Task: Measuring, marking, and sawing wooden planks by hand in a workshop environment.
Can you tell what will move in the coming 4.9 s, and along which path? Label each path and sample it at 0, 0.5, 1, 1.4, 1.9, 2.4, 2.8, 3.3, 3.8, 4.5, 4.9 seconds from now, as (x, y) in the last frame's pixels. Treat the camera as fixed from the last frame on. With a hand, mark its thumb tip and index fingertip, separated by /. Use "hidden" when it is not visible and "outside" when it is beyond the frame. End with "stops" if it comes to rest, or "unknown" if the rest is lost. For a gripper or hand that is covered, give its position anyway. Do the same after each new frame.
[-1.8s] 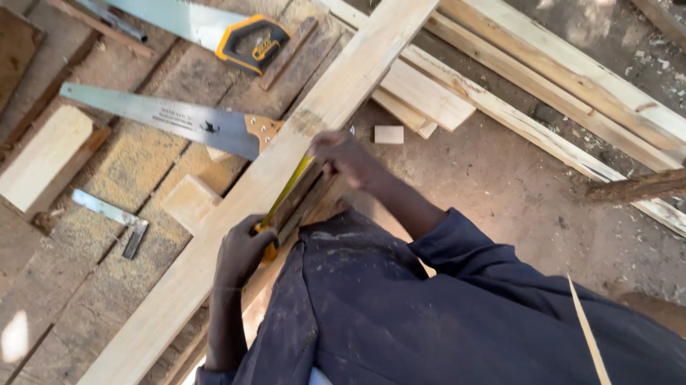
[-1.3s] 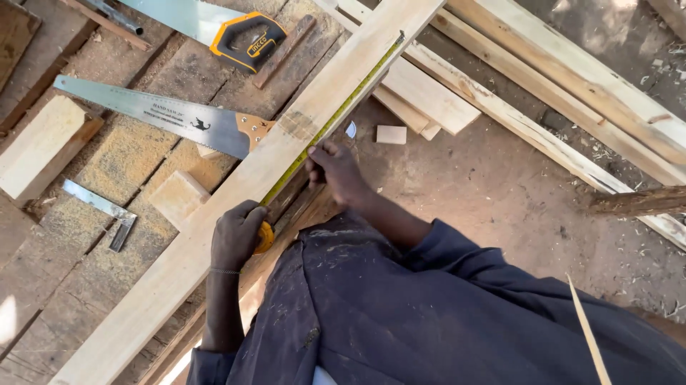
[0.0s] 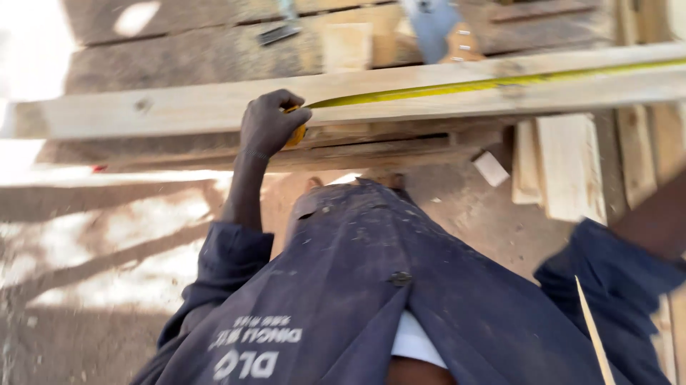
yellow tape measure: (295, 128) (168, 108) (164, 118) (167, 117) (129, 122) (128, 120) (130, 123) (130, 124) (207, 154) (206, 71) (201, 74)
metal try square: (285, 19) (285, 19) (285, 19) (285, 19) (285, 19) (285, 19) (285, 19) (285, 19) (285, 19) outside outside
black and white pencil: hidden hidden hidden (216, 100) (185, 95) (171, 90) (175, 94) (197, 93) (401, 135) (294, 2) outside
left hand: (306, 111)/(300, 102) (164, 93)/(163, 91) (155, 94)/(150, 94) (158, 94)/(153, 96) (121, 100)/(115, 102) (122, 99)/(115, 100) (125, 100)/(118, 101) (123, 100)/(116, 101) (204, 138)/(189, 139) (211, 44)/(214, 51) (200, 49)/(205, 52)

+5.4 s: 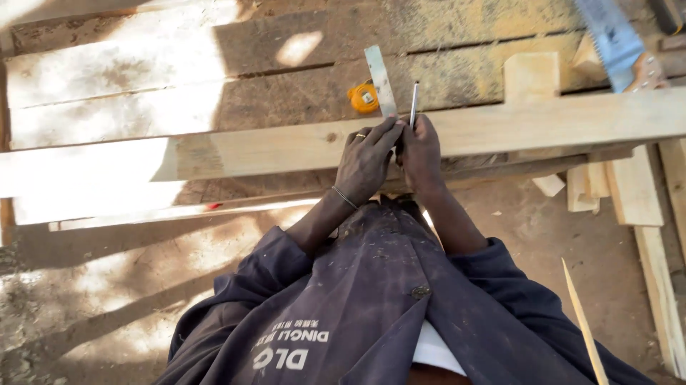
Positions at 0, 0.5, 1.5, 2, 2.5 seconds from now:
metal try square: (382, 88) (327, 141) (345, 137) stops
black and white pencil: (414, 105) (426, 171) (385, 177) (370, 147) (364, 140)
left hand: (391, 153)/(401, 125) (335, 183)/(342, 171) (341, 181)/(352, 160) (341, 181)/(351, 156) (341, 181)/(352, 154)
right hand: (405, 120)/(399, 126) (423, 165)/(401, 166) (386, 177)/(381, 155) (369, 144)/(365, 130) (361, 134)/(357, 121)

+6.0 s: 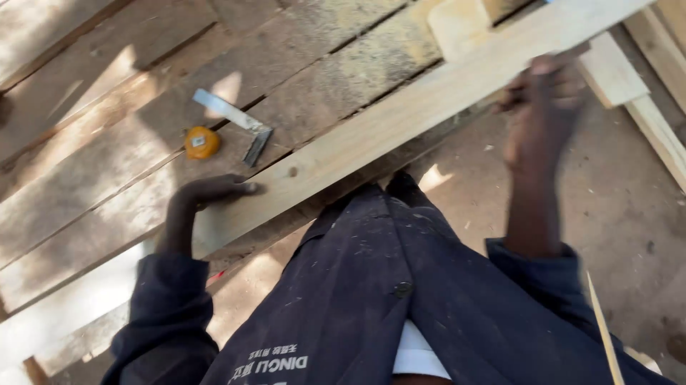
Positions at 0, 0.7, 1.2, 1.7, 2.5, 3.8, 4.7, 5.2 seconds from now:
long pale wooden plank: (359, 144) (401, 120) (449, 56) (478, 72) (450, 88) (413, 97) (408, 108) (410, 106)
hand saw with wooden handle: outside outside outside outside outside outside (683, 161) (617, 110)
left hand: (260, 184)/(251, 194) (269, 184)/(255, 193) (405, 101)/(360, 111) (442, 107)/(394, 104) (435, 99)/(395, 103) (483, 21)/(440, 34) (492, 30)/(449, 45) unknown
right hand: (549, 68)/(544, 74) (576, 14)/(563, 18) outside (587, 38)/(616, 19) outside outside outside/(672, 177) (630, 143)/(623, 111)

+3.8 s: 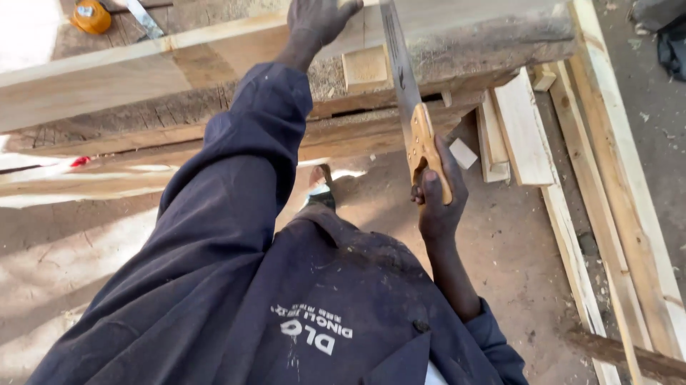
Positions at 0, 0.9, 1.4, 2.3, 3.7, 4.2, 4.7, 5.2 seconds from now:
hand saw with wooden handle: (408, 96) (395, 100) (383, 61) (373, 27) (371, 28) (379, 31) (377, 53) (384, 97)
right hand: (433, 173)/(436, 143) (425, 180)/(428, 151) (407, 113)/(410, 85) (393, 78)/(398, 50) (391, 93)/(397, 65) (393, 69)/(399, 46) (400, 115)/(410, 90) (417, 190)/(428, 166)

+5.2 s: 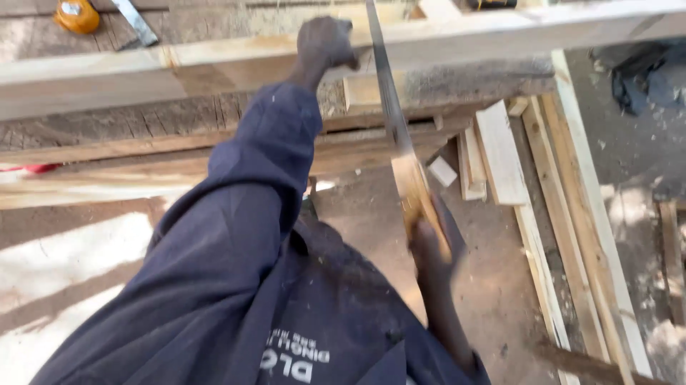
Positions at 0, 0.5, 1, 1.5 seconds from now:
hand saw with wooden handle: (397, 123) (403, 147) (399, 130) (389, 85)
left hand: (362, 70)/(348, 42) (366, 70)/(351, 28) (362, 66)/(347, 41) (356, 69)/(341, 42)
right hand: (427, 216)/(436, 192) (429, 244)/(440, 219) (421, 206)/(432, 181) (411, 155)/(417, 128)

